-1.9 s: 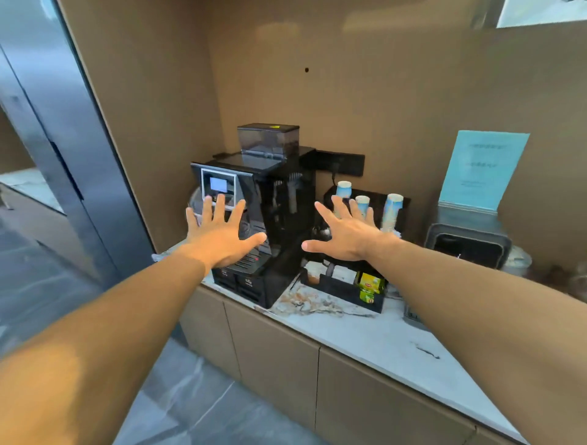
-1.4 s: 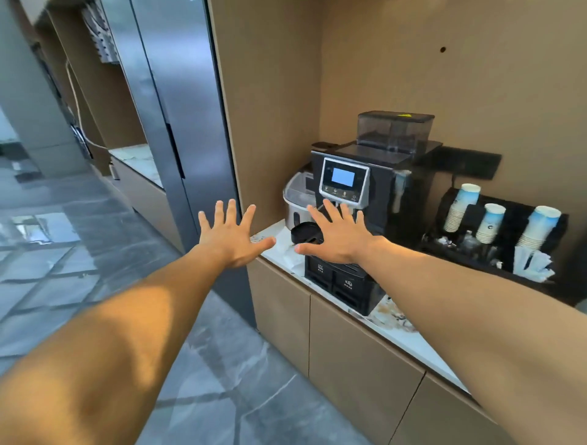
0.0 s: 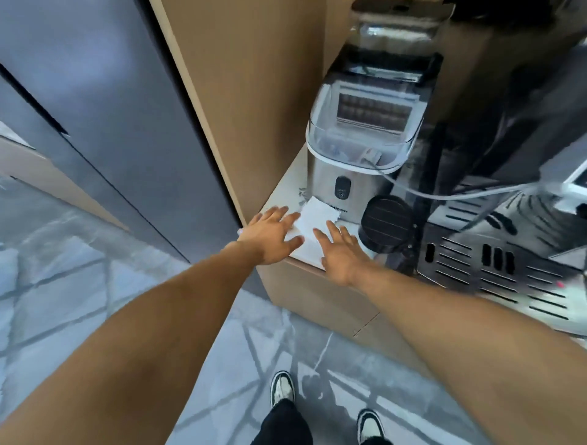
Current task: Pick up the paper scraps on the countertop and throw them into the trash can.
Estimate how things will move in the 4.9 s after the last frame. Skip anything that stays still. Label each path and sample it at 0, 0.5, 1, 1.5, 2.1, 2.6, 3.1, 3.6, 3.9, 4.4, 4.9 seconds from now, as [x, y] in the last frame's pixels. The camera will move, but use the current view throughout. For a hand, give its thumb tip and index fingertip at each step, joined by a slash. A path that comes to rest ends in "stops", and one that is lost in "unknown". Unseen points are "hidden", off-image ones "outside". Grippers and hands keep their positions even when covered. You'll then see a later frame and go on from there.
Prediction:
white paper scrap: [316, 213] [316, 213] [323, 216] [317, 250] [335, 281] [451, 367] outside outside outside outside outside
white paper scrap: [312, 246] [312, 246] [338, 246] [334, 260] [359, 293] [498, 403] outside outside outside outside outside
left hand: [301, 236]/[297, 212] [304, 231]/[328, 217] [304, 232]/[322, 226] [300, 236]/[312, 241] [321, 270]/[328, 271] [434, 360]/[439, 362] outside outside outside outside outside
right hand: [333, 259]/[317, 226] [356, 265]/[347, 235] [352, 265]/[345, 238] [353, 265]/[341, 257] [383, 300]/[368, 292] [542, 425]/[517, 399] outside outside outside outside outside

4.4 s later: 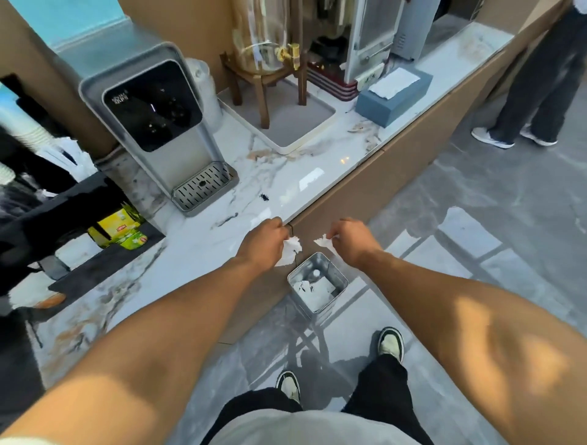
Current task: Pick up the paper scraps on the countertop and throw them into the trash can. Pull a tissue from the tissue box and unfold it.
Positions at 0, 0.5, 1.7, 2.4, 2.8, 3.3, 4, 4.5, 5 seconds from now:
white paper scrap: [289, 250] [299, 230] [308, 277] [311, 291] stops
white paper scrap: [326, 243] [332, 222] [332, 257] [324, 282] stops
left hand: [273, 240]/[283, 237] [293, 231]/[296, 227] [305, 276]/[306, 274] [311, 286]/[310, 284] [313, 285]/[311, 286] [314, 277]/[301, 280] [303, 238]/[287, 240] [305, 198]/[288, 198] [359, 126]/[345, 121]
right hand: [343, 237]/[331, 237] [346, 207]/[337, 212] [339, 249]/[336, 253] [323, 272]/[322, 273] [323, 274]/[322, 272] [322, 267]/[326, 259] [324, 235]/[326, 226] [326, 194]/[328, 182] [377, 119]/[380, 108]

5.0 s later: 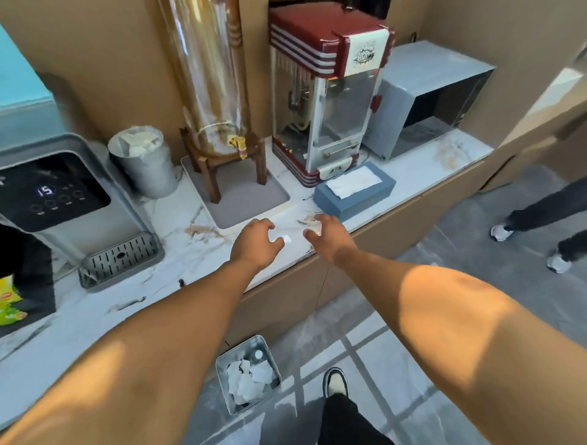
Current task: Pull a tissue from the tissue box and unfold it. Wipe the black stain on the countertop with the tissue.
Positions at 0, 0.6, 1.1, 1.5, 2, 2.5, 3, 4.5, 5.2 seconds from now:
white tissue: [353, 182] [353, 182] [353, 182] [354, 181] [322, 186] [226, 225] [175, 260] [163, 276] [181, 285]
left hand: [282, 236]/[272, 225] [341, 185]/[338, 183] [337, 186]/[335, 188] [335, 186]/[336, 191] [296, 191]/[300, 196] [185, 238]/[194, 239] [133, 277]/[143, 278] [132, 300]/[126, 287] [132, 299]/[125, 288]
right hand: [307, 229]/[317, 215] [381, 176]/[374, 169] [369, 177]/[367, 173] [374, 174]/[370, 178] [345, 182]/[343, 186] [251, 213]/[247, 213] [203, 240]/[198, 244] [179, 263]/[176, 263] [203, 279]/[202, 280]

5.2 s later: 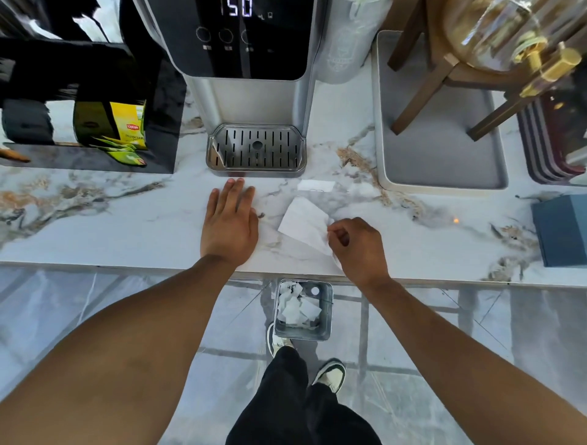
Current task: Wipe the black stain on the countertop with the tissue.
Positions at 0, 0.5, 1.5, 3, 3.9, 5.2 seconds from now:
white tissue: [306, 225] [312, 269] [292, 227] [286, 279] [306, 149] [324, 159]
right hand: [335, 234]/[333, 234] [341, 274]/[339, 269] [323, 239]/[323, 239] [313, 263]/[303, 264] [321, 157]/[325, 166] [344, 162]/[335, 158]

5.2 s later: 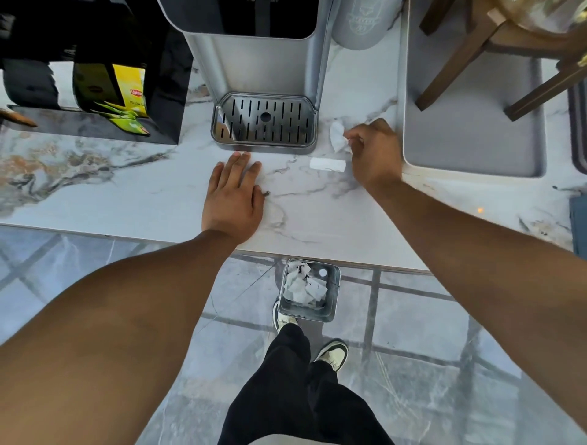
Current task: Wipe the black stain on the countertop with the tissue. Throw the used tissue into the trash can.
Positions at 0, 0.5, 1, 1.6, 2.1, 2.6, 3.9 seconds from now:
white tissue: [338, 136] [307, 293] [314, 213] [324, 216] [324, 216] [325, 225] [310, 296]
left hand: [255, 186]/[252, 164] [254, 186]/[252, 164] [254, 186]/[252, 164] [254, 187]/[254, 166] [275, 208]/[277, 213] [290, 225]/[292, 226] [276, 303]/[277, 304]
right hand: [359, 140]/[350, 135] [332, 284]/[317, 281] [334, 218]/[327, 210] [344, 218]/[352, 198] [375, 225]/[378, 218] [370, 234]/[367, 235] [343, 301]/[340, 303]

